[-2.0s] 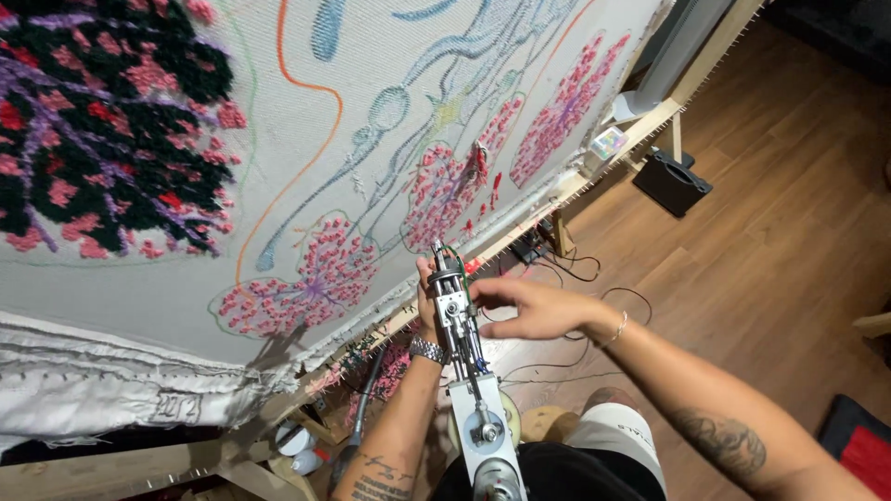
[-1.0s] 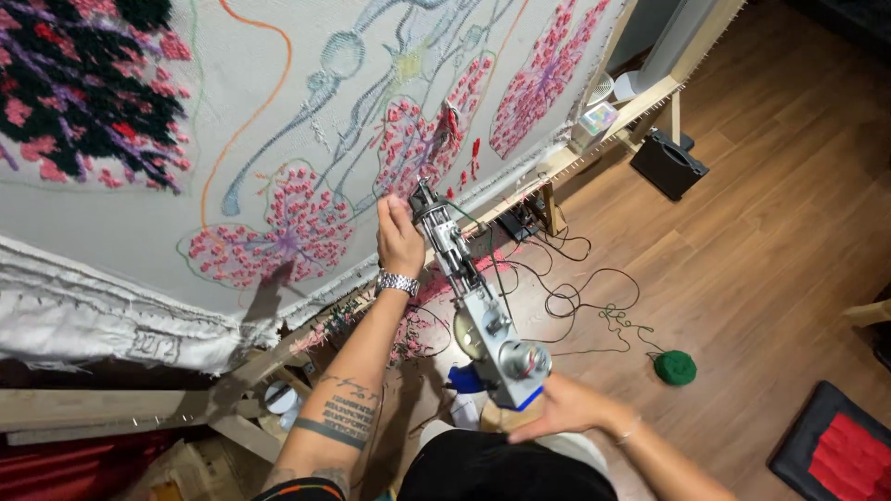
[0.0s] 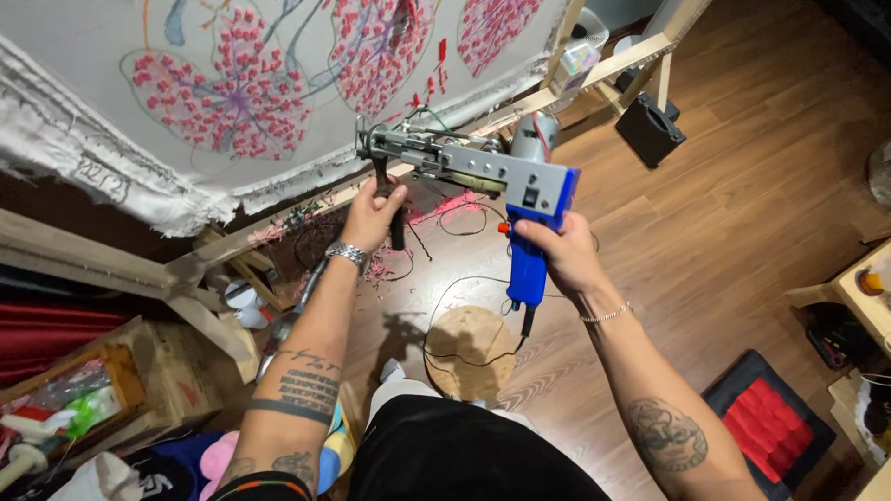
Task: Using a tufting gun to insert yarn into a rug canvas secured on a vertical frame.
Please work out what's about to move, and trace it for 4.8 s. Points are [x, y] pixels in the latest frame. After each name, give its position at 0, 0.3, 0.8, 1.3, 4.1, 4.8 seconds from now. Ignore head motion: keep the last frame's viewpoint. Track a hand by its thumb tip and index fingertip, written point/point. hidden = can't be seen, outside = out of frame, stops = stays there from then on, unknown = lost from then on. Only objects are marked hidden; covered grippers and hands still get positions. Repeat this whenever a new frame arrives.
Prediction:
silver and blue tufting gun: [494, 174] [454, 172] [397, 174] [377, 181] [413, 160] [388, 50]
dark green yarn strand: [434, 118] [434, 118] [426, 161] [412, 144] hidden outside
left hand: [404, 192]/[398, 185] [381, 199]/[377, 193] [337, 190]/[336, 215] [318, 177]/[320, 191] [323, 162]/[326, 173] [320, 124]/[320, 123]
right hand: [520, 228]/[519, 217] [483, 221]/[482, 212] [483, 184]/[472, 181] [465, 179]/[458, 173] unknown

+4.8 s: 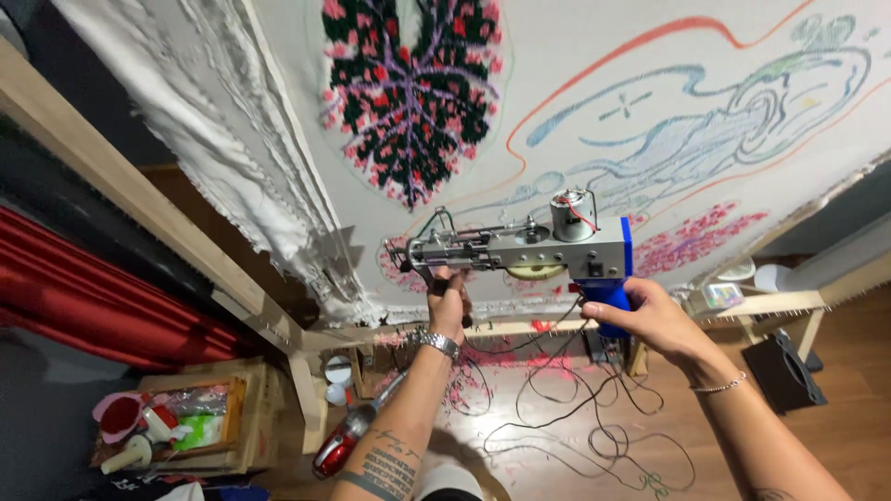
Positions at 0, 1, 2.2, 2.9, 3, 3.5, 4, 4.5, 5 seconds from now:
silver and blue tufting gun: [543, 255] [609, 242] [689, 221] [660, 220] [656, 215] [661, 167] [652, 148] [645, 147] [646, 162]
dark green yarn strand: [557, 327] [557, 327] [520, 246] [515, 237] [512, 235] [491, 188] [502, 174] [506, 169] [504, 179]
left hand: [460, 274]/[461, 276] [509, 242]/[498, 256] [583, 195]/[580, 196] [559, 190]/[555, 188] [558, 189]/[554, 185] [558, 137]/[550, 144] [553, 122]/[550, 126] [554, 116]/[550, 115] [554, 125]/[538, 137]
right hand: [590, 311]/[588, 305] [631, 292]/[638, 283] [694, 290]/[688, 289] [660, 293]/[654, 281] [654, 289]/[651, 280] [655, 253]/[649, 234] [642, 232]/[635, 213] [631, 231]/[627, 210] [632, 234]/[629, 220]

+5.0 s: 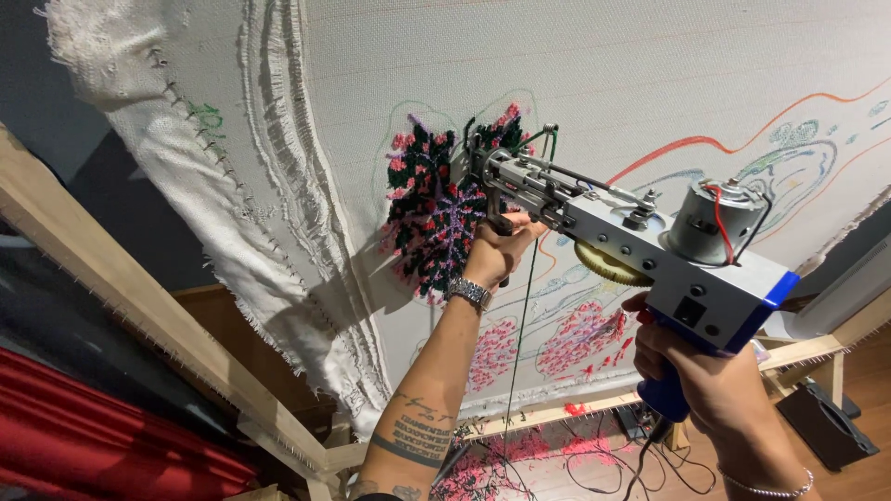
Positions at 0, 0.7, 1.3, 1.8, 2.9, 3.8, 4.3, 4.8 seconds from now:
silver and blue tufting gun: [635, 253] [620, 242] [558, 246] [564, 241] [565, 241] [584, 243] [620, 240] [653, 242]
dark green yarn strand: [523, 313] [523, 309] [495, 324] [509, 317] [508, 307] [504, 313] [524, 302] [503, 318]
left hand: [541, 226]/[527, 237] [532, 220]/[524, 222] [500, 209]/[496, 216] [505, 206]/[495, 216] [506, 205]/[490, 218] [510, 208]/[500, 203] [529, 210]/[530, 215] [549, 233]/[561, 231]
right hand: [643, 329]/[636, 313] [627, 326]/[619, 307] [564, 319]/[566, 292] [557, 318]/[556, 298] [555, 319]/[555, 307] [570, 324]/[568, 312] [627, 328]/[616, 299] [660, 339]/[645, 308]

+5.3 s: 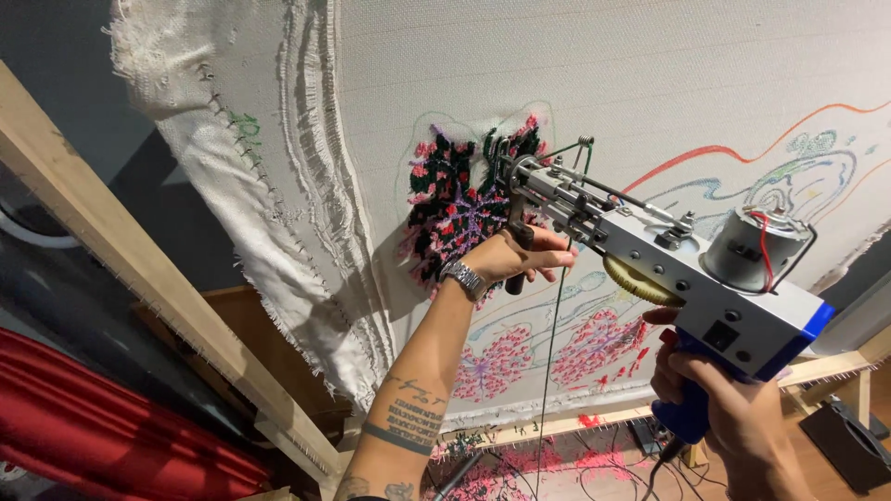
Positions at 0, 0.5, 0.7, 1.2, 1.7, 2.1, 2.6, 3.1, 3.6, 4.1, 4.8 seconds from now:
silver and blue tufting gun: [665, 262] [713, 280] [695, 280] [670, 279] [666, 278] [657, 271] [664, 265] [667, 266] [650, 253] [586, 251] [581, 251]
dark green yarn strand: [554, 327] [584, 337] [584, 337] [584, 337] [584, 337] [584, 337] [537, 332] [536, 333] [546, 334] [538, 335] [537, 319]
left hand: [567, 260]/[568, 262] [489, 163]/[483, 150] [473, 153]/[471, 145] [483, 161]/[475, 147] [468, 158]/[464, 155] [511, 216]/[520, 212] [568, 256]/[567, 266] [565, 262]/[559, 266] [569, 255]/[564, 253] [525, 226]/[522, 220] [513, 218]/[509, 214]
right hand: [678, 360]/[662, 324] [714, 376]/[694, 334] [702, 377]/[683, 339] [695, 374]/[686, 354] [685, 373]/[672, 343] [677, 365]/[653, 330] [682, 360]/[655, 324] [685, 358]/[655, 321] [668, 352]/[644, 315] [590, 330]/[597, 313] [570, 326]/[565, 311]

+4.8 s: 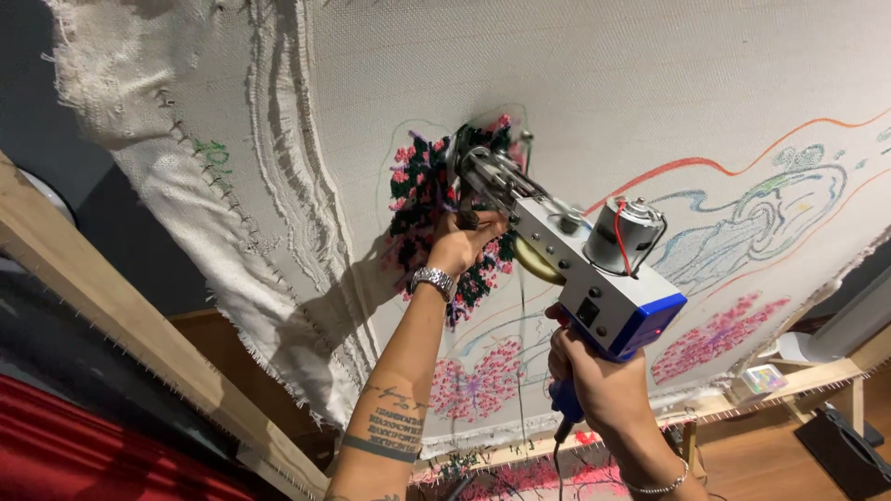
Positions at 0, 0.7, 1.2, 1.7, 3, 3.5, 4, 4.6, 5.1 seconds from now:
silver and blue tufting gun: [571, 256] [572, 260] [575, 263] [582, 261] [667, 248] [688, 253] [718, 274] [680, 291] [670, 288]
dark green yarn strand: [522, 327] [519, 333] [525, 332] [521, 329] [577, 323] [581, 327] [599, 356] stops
left hand: [504, 224]/[500, 220] [505, 224]/[496, 217] [505, 221]/[500, 218] [507, 218]/[497, 212] [558, 238]/[571, 223] [578, 236]/[582, 225] [481, 140]/[476, 121] [451, 110]/[452, 109] [451, 152]/[461, 124]
right hand: [560, 332]/[555, 317] [563, 343]/[557, 319] [563, 344]/[560, 319] [567, 345]/[563, 322] [670, 346]/[654, 306] [691, 357]/[668, 310] [721, 386]/[692, 335] [688, 395]/[666, 347] [680, 385]/[659, 346]

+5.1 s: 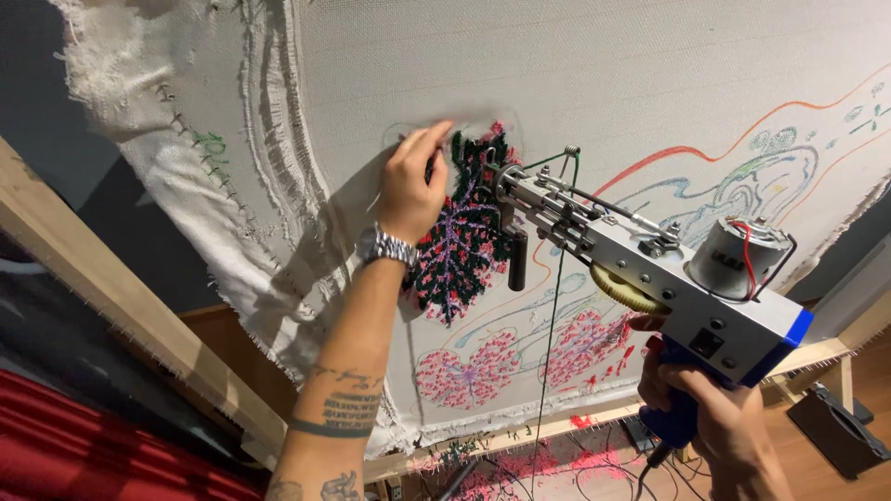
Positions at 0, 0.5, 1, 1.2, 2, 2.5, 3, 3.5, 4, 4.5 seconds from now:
silver and blue tufting gun: [654, 278] [638, 269] [624, 263] [623, 265] [620, 255] [571, 253] [545, 268] [538, 262] [540, 261] [547, 270]
dark green yarn strand: [551, 334] [551, 334] [534, 329] [536, 332] [537, 325] [530, 328] [515, 319] [515, 319] hidden hidden
left hand: [438, 154]/[446, 126] [523, 244]/[518, 226] [547, 248]/[542, 248] [546, 247]/[540, 248] [543, 249]/[536, 251] [506, 234]/[499, 230] [435, 215]/[421, 215] [429, 210]/[415, 208] [423, 208]/[416, 196] [419, 208]/[416, 195]
right hand: [667, 372]/[646, 335] [650, 360]/[630, 325] [634, 352]/[623, 322] [635, 349]/[625, 324] [632, 344]/[617, 310] [574, 329]/[582, 306] [533, 340]/[527, 318] [522, 333]/[518, 316] [525, 344]/[521, 323] [530, 352]/[525, 331]

